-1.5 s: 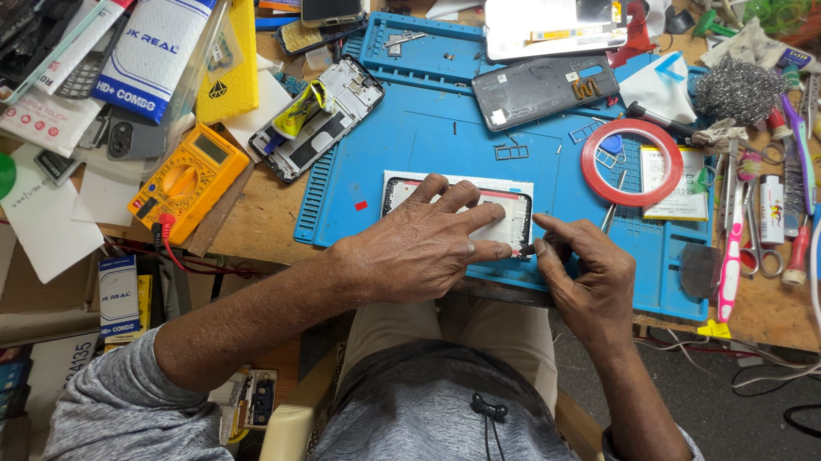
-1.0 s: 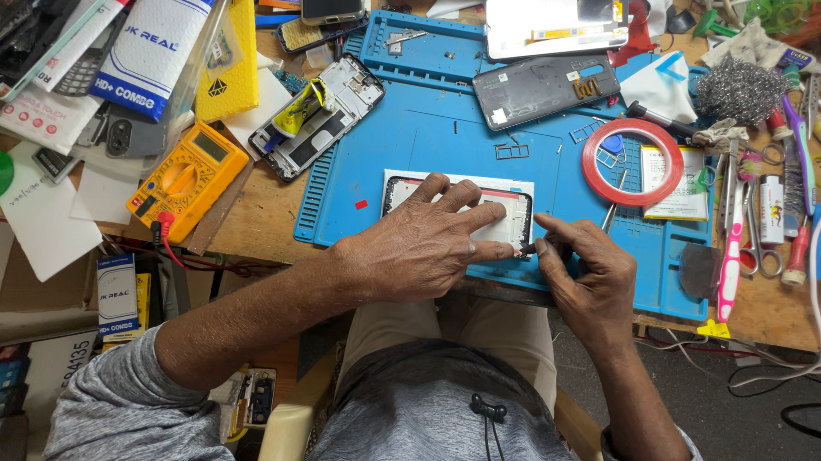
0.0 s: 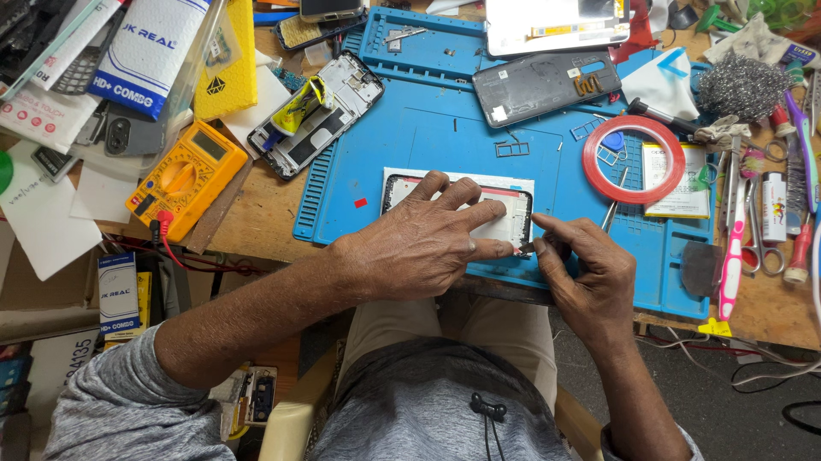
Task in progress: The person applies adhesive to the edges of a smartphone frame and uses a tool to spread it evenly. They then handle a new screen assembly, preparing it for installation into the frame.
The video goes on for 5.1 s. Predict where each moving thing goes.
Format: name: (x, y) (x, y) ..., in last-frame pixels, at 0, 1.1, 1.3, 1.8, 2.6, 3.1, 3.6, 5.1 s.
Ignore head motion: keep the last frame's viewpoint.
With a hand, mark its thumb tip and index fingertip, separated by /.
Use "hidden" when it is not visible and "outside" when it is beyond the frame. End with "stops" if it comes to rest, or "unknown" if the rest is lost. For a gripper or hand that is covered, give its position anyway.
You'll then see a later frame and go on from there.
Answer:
thin metal blade tool: (532, 247) (531, 247) (531, 246) (528, 245) (535, 244) (531, 247) (531, 247) (567, 225)
red tape backing strip: (494, 191) (494, 191) (494, 191) (494, 191) (494, 191) (494, 191) (494, 191) (483, 176)
left hand: (464, 257)/(512, 249) (465, 258)/(509, 247) (465, 258)/(510, 247) (464, 260)/(508, 245) (459, 261)/(509, 245) (460, 258)/(508, 246) (459, 258)/(509, 246) (488, 273)/(515, 230)
right hand: (535, 245)/(534, 218) (535, 245)/(532, 221) (535, 245)/(533, 219) (534, 244)/(532, 218) (540, 241)/(540, 214) (538, 243)/(536, 215) (536, 245)/(537, 219) (571, 233)/(571, 221)

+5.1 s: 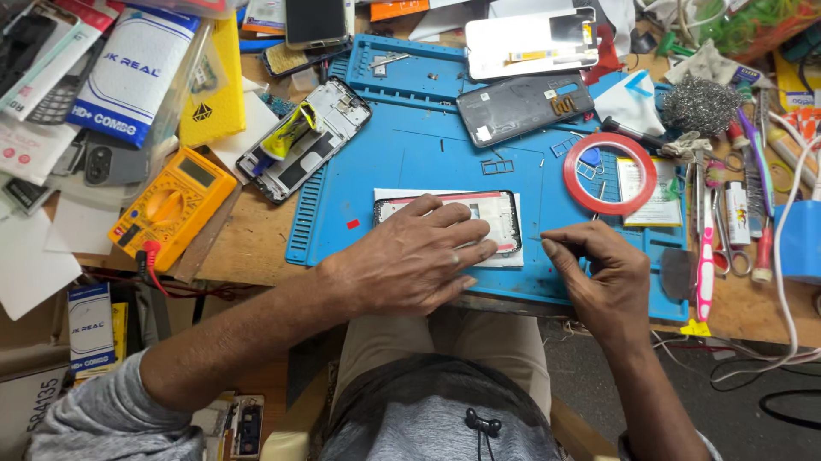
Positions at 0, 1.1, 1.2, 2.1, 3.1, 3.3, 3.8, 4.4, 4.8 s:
thin metal blade tool: (543, 239) (517, 251) (517, 251) (516, 248) (514, 247) (514, 247) (513, 244) (513, 233) (492, 202)
left hand: (471, 289)/(494, 246) (465, 269)/(502, 250) (464, 269)/(502, 250) (463, 268)/(503, 250) (460, 265)/(503, 250) (461, 266)/(501, 249) (461, 264)/(502, 248) (385, 246)/(374, 151) (397, 286)/(388, 200)
right hand: (547, 247)/(546, 236) (523, 257)/(522, 243) (523, 256)/(522, 242) (524, 253)/(521, 241) (523, 253)/(521, 241) (523, 253)/(520, 241) (523, 251)/(521, 238) (518, 231)/(521, 221) (504, 218)/(505, 191)

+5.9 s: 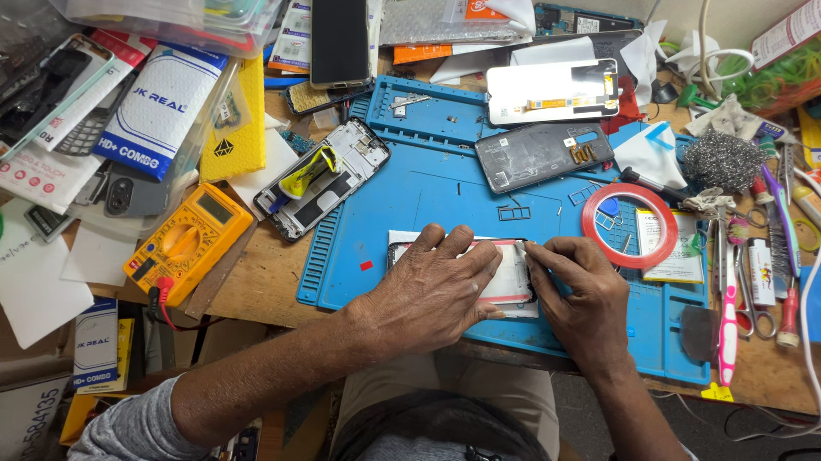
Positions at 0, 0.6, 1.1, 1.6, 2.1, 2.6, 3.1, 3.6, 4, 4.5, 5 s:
red tape backing strip: (500, 242) (500, 242) (500, 242) (500, 242) (500, 242) (500, 242) (463, 249) (505, 247) (500, 247) (494, 248) (490, 248)
left hand: (498, 321)/(480, 258) (499, 317)/(486, 254) (498, 318)/(486, 253) (499, 319)/(484, 255) (499, 319)/(482, 256) (482, 309)/(482, 235) (423, 334)/(425, 231) (499, 313)/(482, 258) (493, 308)/(481, 260) (494, 314)/(486, 265) (492, 312)/(495, 256)
right hand: (531, 264)/(531, 242) (530, 268)/(528, 244) (529, 269)/(528, 246) (529, 266)/(527, 247) (527, 271)/(525, 245) (549, 262)/(554, 235) (552, 262)/(553, 243) (531, 258)/(529, 238) (527, 256)/(525, 237) (526, 256)/(521, 242) (530, 265)/(523, 247)

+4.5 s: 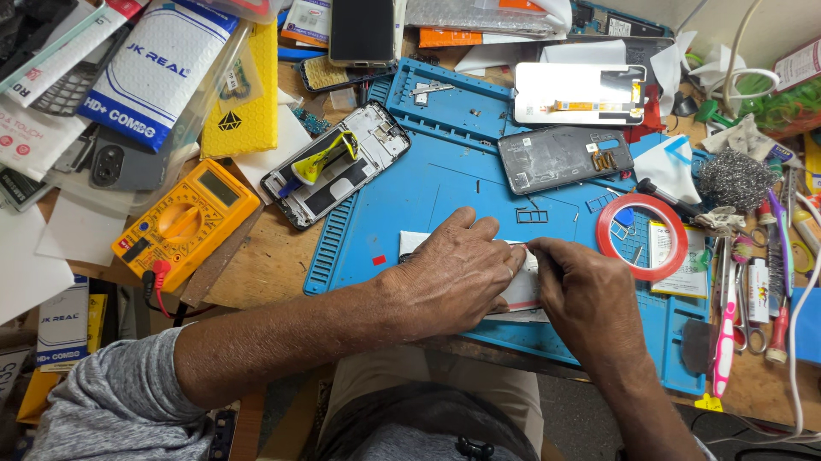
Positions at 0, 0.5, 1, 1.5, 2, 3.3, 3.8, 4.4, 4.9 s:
thin metal blade tool: (527, 247) (539, 244) (551, 241) (562, 237) (538, 250) (550, 250) (537, 250) (554, 249) (576, 248)
left hand: (502, 313)/(496, 263) (501, 311)/(505, 255) (501, 310)/(506, 253) (502, 308)/(509, 250) (500, 310)/(507, 252) (497, 308)/(507, 250) (497, 309)/(498, 257) (506, 254)/(496, 245) (516, 231)/(512, 239)
right hand: (539, 257)/(534, 243) (541, 266)/(535, 247) (542, 266)/(535, 249) (566, 249)/(564, 234) (544, 265)/(545, 248) (554, 260)/(557, 246) (539, 262)/(542, 244) (557, 258)/(563, 241) (579, 259)/(587, 244)

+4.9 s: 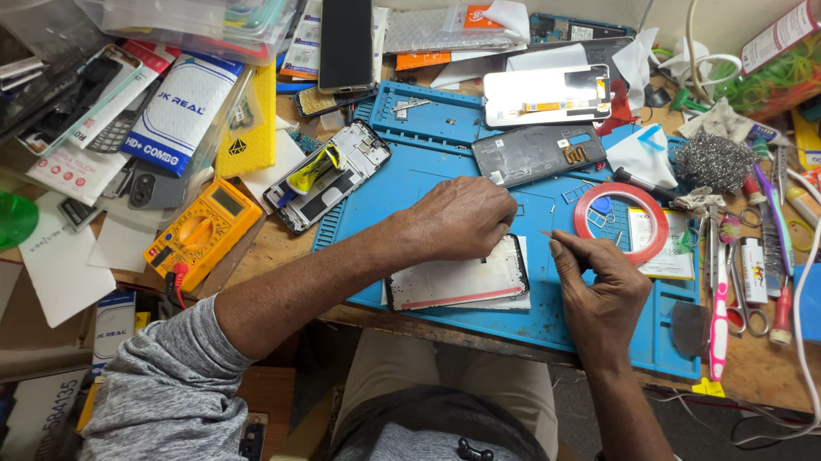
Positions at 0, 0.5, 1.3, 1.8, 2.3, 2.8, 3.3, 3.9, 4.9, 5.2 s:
thin metal blade tool: (549, 234) (548, 234) (531, 245) (516, 245) (512, 244) stops
left hand: (495, 224)/(494, 233) (492, 227)/(493, 236) (376, 199)/(369, 191) (437, 273)/(467, 242) (457, 278)/(488, 239) (460, 277)/(488, 239) (462, 275)/(487, 239) (462, 277)/(487, 238) (453, 274)/(482, 239) (450, 267)/(482, 239)
right hand: (553, 245)/(559, 230) (551, 246)/(557, 230) (538, 253)/(538, 237) (526, 250)/(523, 239) (524, 249)/(523, 238) (524, 249)/(521, 241) (522, 248)/(520, 240) stops

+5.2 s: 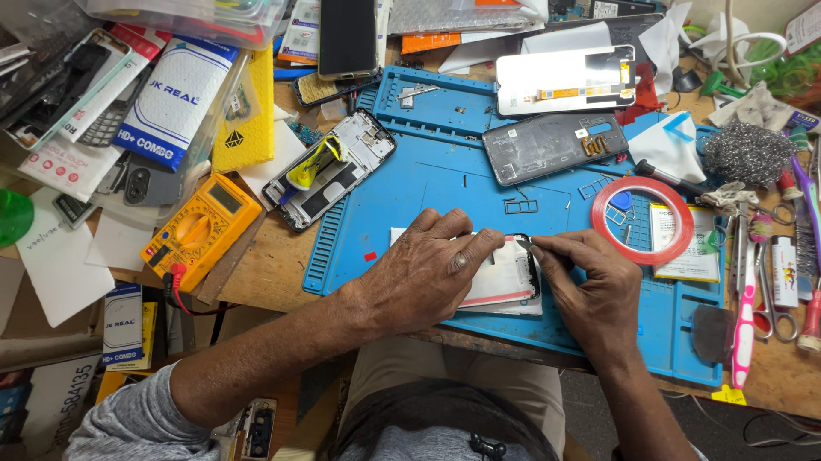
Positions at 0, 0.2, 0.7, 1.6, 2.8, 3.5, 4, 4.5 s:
thin metal blade tool: (526, 243) (524, 241) (518, 241) (554, 239) (509, 290) (500, 294) (531, 273) (597, 296)
left hand: (463, 269)/(498, 241) (460, 272)/(494, 240) (459, 270)/(494, 241) (508, 241)/(514, 241) (515, 244)/(522, 238) (257, 235)/(261, 230) (101, 379)/(112, 344) (164, 373)/(149, 357)
right hand: (536, 250)/(538, 235) (534, 250)/(535, 235) (528, 250)/(528, 233) (563, 245)/(567, 230) (514, 297)/(516, 281) (509, 299)/(514, 287) (548, 275)/(551, 260) (598, 305)/(604, 300)

